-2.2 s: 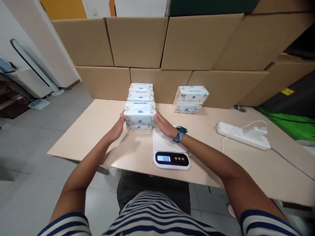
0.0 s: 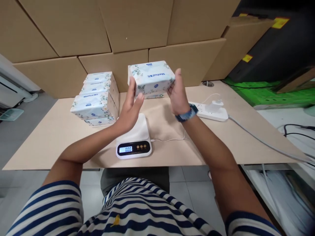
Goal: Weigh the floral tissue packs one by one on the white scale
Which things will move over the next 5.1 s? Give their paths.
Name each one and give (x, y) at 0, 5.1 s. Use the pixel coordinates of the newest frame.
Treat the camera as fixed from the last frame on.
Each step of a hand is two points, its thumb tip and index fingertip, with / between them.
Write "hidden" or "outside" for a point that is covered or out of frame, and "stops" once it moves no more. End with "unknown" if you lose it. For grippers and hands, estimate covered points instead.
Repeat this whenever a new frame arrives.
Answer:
floral tissue pack: (152, 78) (124, 127)
left hand: (142, 93)/(135, 74) (104, 137)/(110, 116)
right hand: (178, 71)/(160, 68) (147, 128)/(151, 113)

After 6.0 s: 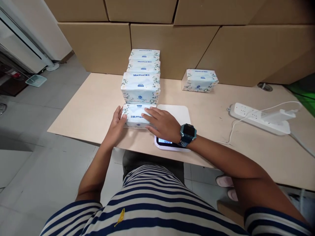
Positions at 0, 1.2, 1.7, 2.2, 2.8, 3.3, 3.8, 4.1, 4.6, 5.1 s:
floral tissue pack: (199, 80) hidden (189, 106) (181, 115) stops

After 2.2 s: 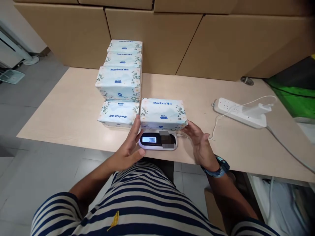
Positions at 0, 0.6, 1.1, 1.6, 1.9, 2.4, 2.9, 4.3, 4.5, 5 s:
left hand: (144, 154)/(137, 118) (128, 128)/(95, 102) (129, 125)/(104, 103) (139, 140)/(135, 123) (135, 133)/(137, 118) (139, 133)/(137, 110) (147, 136)/(141, 112) (145, 132)/(143, 113) stops
right hand: (203, 134)/(184, 120) (172, 135)/(188, 107) (165, 130)/(180, 106) (168, 134)/(184, 100) (173, 134)/(191, 96) (177, 134)/(189, 97) (175, 135)/(189, 96) (177, 135)/(182, 101) (177, 135)/(182, 101) (174, 136)/(184, 99)

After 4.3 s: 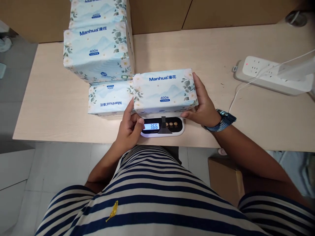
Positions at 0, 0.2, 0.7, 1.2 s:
floral tissue pack: (165, 92) (165, 92) (165, 92) (123, 61)
left hand: (143, 121)/(137, 98) (143, 121)/(136, 97) (143, 122)/(135, 97) (93, 138)/(53, 97)
right hand: (183, 119)/(189, 72) (182, 119)/(190, 72) (179, 120)/(192, 69) (137, 124)/(174, 7)

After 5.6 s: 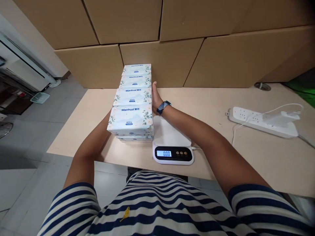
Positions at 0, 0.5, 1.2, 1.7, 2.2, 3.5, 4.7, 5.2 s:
floral tissue pack: (131, 121) (131, 121) (129, 119) (185, 126) (186, 127) (178, 124) (188, 121) (199, 95)

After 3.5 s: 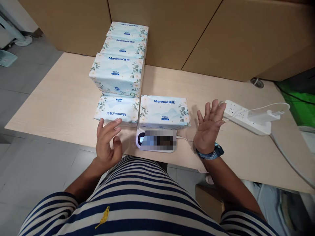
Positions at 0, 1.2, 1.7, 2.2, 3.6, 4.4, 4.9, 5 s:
floral tissue pack: (164, 111) (175, 109) (194, 82) (193, 68) (194, 70) (197, 71) stops
left hand: (117, 137)/(121, 130) (164, 143)/(158, 104) (192, 49)/(206, 74) (59, 120)/(69, 96) (61, 111)/(69, 109) (62, 108)/(92, 97) (48, 113)/(79, 100) (66, 110)/(93, 102)
right hand: (221, 126)/(224, 102) (204, 135)/(203, 105) (190, 90)/(195, 75) (189, 79)/(191, 65) (187, 76)/(192, 64) (148, 111)/(163, 86) (163, 117)/(172, 103) (136, 119)/(146, 103)

